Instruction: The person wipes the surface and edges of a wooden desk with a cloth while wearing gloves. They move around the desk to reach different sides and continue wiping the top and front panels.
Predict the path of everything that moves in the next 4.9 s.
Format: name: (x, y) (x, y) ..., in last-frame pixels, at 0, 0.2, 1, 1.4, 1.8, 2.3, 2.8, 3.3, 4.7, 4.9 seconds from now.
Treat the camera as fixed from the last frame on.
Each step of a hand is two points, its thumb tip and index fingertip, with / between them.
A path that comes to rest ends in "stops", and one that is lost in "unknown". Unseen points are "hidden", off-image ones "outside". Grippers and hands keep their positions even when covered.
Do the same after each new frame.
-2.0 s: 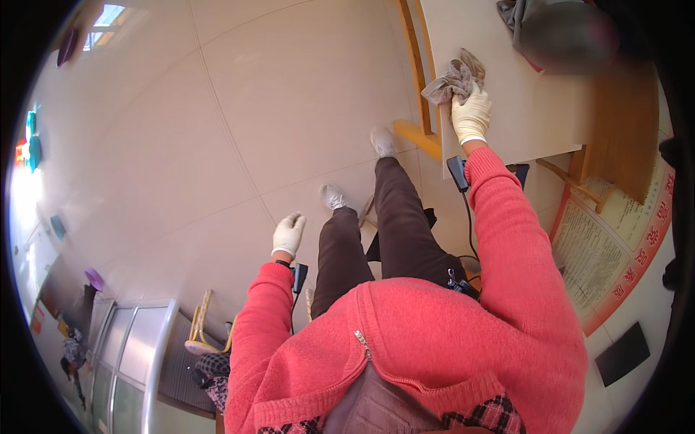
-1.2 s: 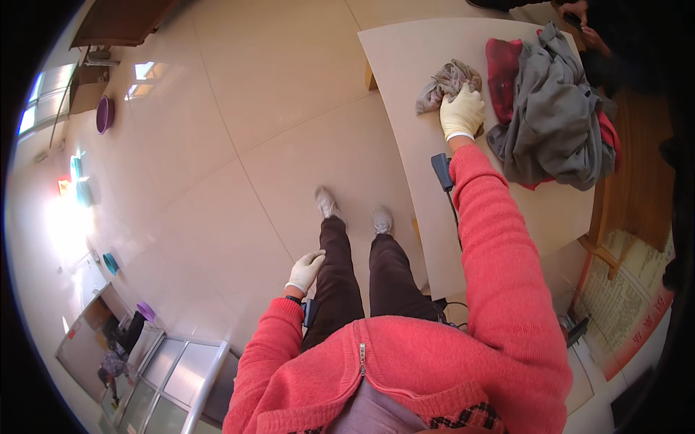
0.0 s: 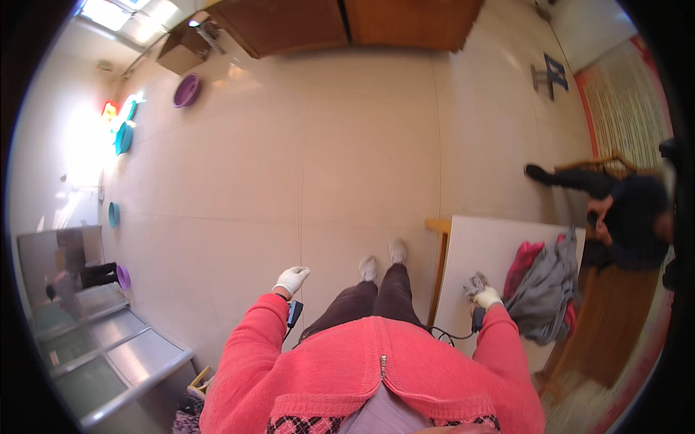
gray-brown cleaning cloth: (476, 286) (479, 255) (386, 97) (351, 36) outside outside outside outside outside outside
left hand: (309, 270)/(307, 270) (314, 259)/(311, 259) (278, 276)/(280, 286) (224, 187)/(230, 193) (237, 143)/(241, 153) (206, 129)/(210, 139) (201, 81)/(204, 91) (196, 57)/(199, 64) (183, 20)/(190, 22) outside
right hand: (473, 299)/(476, 293) (483, 264)/(483, 258) (386, 85)/(383, 92) (353, 26)/(350, 32) outside outside outside outside outside outside

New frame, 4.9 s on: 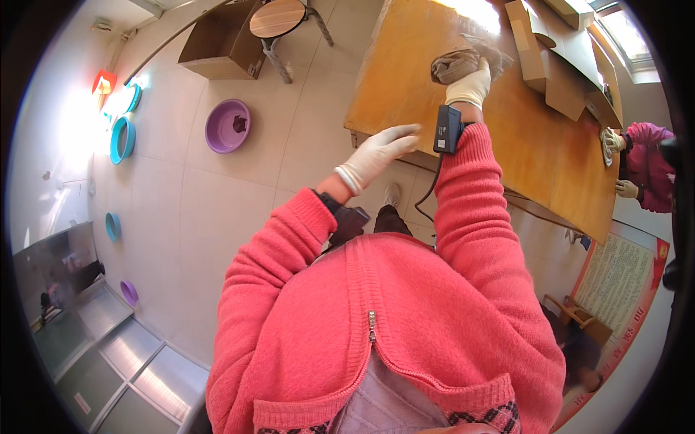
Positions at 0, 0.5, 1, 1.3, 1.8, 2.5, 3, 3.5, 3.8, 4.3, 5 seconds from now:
gray-brown cleaning cloth: (465, 63) (459, 52) (469, 75) (470, 64) (478, 80) (510, 141) (393, 110) (475, 121) (403, 85) (380, 22) (449, 110)
left hand: (409, 138)/(416, 128) (440, 113)/(452, 112) (453, 154)/(455, 140) (461, 192)/(475, 167) (470, 222)/(486, 192) (359, 167)/(367, 165) (309, 192)/(315, 192) (256, 251)/(258, 257) (265, 228)/(265, 232) (236, 189)/(236, 195) (205, 121)/(207, 125)
right hand: (485, 57)/(469, 53) (484, 52)/(465, 39) (478, 63)/(478, 68) (468, 58)/(478, 67) (493, 75)/(486, 76) (499, 142)/(510, 145) (399, 135)/(401, 115) (466, 128)/(477, 128) (398, 102)/(409, 91) (374, 31)/(387, 27) (444, 109)/(455, 128)

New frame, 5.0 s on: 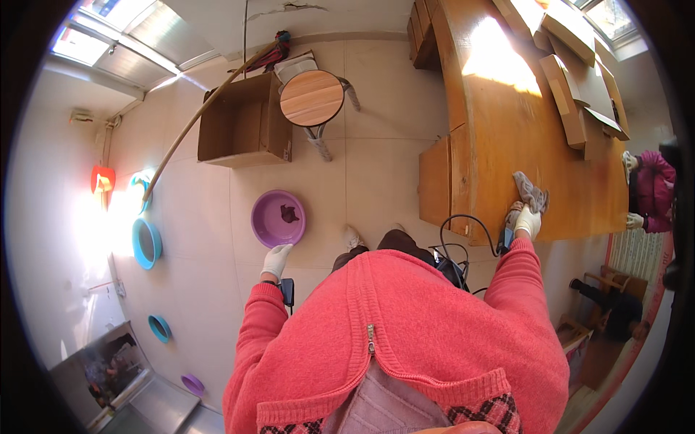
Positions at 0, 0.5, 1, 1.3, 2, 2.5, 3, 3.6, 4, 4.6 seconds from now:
gray-brown cleaning cloth: (528, 197) (536, 180) (496, 80) (476, 81) (522, 207) (520, 75) (467, 13) (473, 12) stops
round wooden stool with metal legs: (312, 99) (312, 99) (312, 99) (312, 99) (312, 99) (312, 99) (312, 99) (320, 93) (318, 108) (315, 80)
left hand: (291, 246)/(289, 246) (281, 224)/(280, 229) (306, 148)/(313, 145) (294, 125)/(293, 130) (307, 79)/(306, 83) (335, 54)/(330, 57) (342, 43)/(334, 50) (325, 73)/(322, 67) (320, 83)/(319, 81) (325, 53)/(322, 54)
right hand: (527, 201)/(532, 210) (530, 181)/(531, 191) (494, 78)/(502, 86) (478, 91)/(486, 83) (517, 200)/(511, 215) (515, 74)/(520, 81) (466, 18)/(474, 15) (474, 19)/(480, 12) stops

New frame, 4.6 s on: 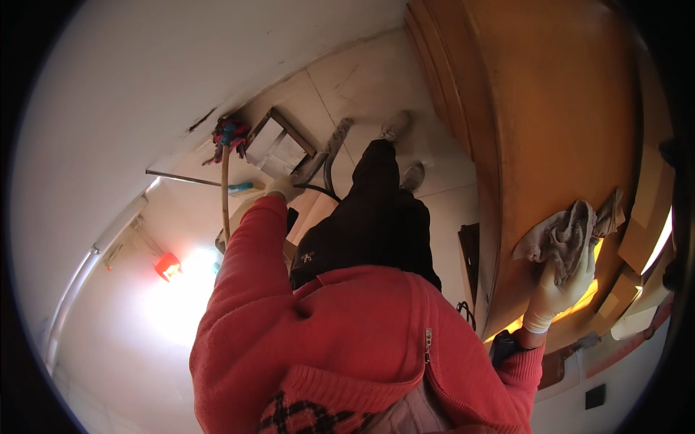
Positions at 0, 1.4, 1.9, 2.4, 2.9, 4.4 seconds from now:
gray-brown cleaning cloth: (568, 233) (562, 277) (585, 184) (592, 173) outside (605, 112)
left hand: (303, 192)/(297, 178) (343, 87)/(351, 71) (427, 159)/(470, 130) (550, 246)/(599, 215) (553, 32)/outside (609, 159)/(613, 139)
right hand: (558, 259)/(580, 227) (581, 263)/(578, 264) (607, 255)/(618, 231) (546, 294)/(554, 301) (545, 295)/(550, 299) (542, 293)/(548, 296)

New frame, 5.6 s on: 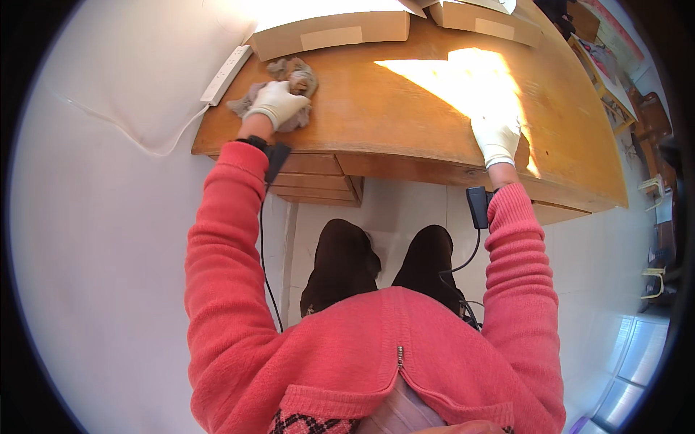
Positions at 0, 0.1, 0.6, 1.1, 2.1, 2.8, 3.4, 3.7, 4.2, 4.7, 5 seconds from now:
gray-brown cleaning cloth: (280, 92) (322, 96) (356, 99) (322, 91) (478, 53) (420, 105) (263, 115) (347, 114) (208, 156) (285, 160) (232, 161)
left hand: (301, 97)/(285, 91) (347, 120)/(333, 103) (363, 109)/(353, 99) (353, 128)/(328, 81) (494, 76)/(495, 59) (419, 132)/(424, 105) (298, 118)/(276, 106) (367, 135)/(356, 114) (221, 155)/(211, 156) (294, 153)/(275, 152) (234, 155)/(219, 155)
right hand: (483, 104)/(491, 94) (480, 104)/(488, 95) (503, 119)/(511, 117) (537, 142)/(545, 136) (534, 147)/(543, 139) (539, 143)/(547, 136) (540, 139)/(549, 132) (515, 126)/(525, 125) stops

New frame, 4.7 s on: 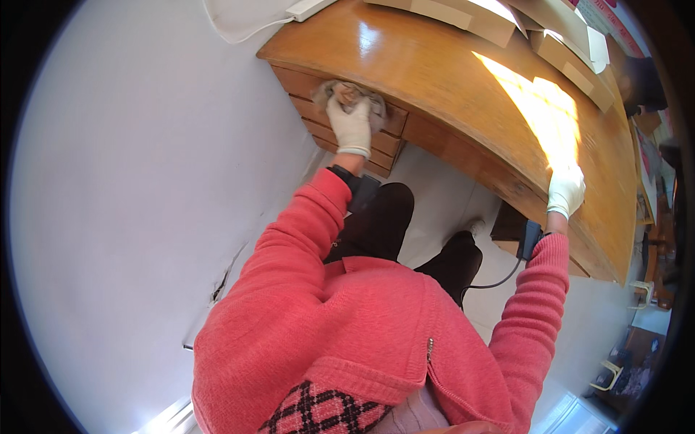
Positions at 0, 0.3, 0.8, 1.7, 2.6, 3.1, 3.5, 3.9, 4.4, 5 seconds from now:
gray-brown cleaning cloth: (350, 101) (293, 84) (321, 105) (317, 81) (407, 140) (513, 197) (399, 137) (304, 105) (368, 144) (367, 141)
left hand: (365, 98)/(346, 89) (300, 77)/(284, 72) (324, 100)/(312, 91) (319, 68)/(318, 65) (411, 128)/(419, 127) (513, 189)/(518, 193) (385, 121)/(392, 121) (301, 104)/(303, 101) (365, 141)/(359, 138) (371, 133)/(369, 133)

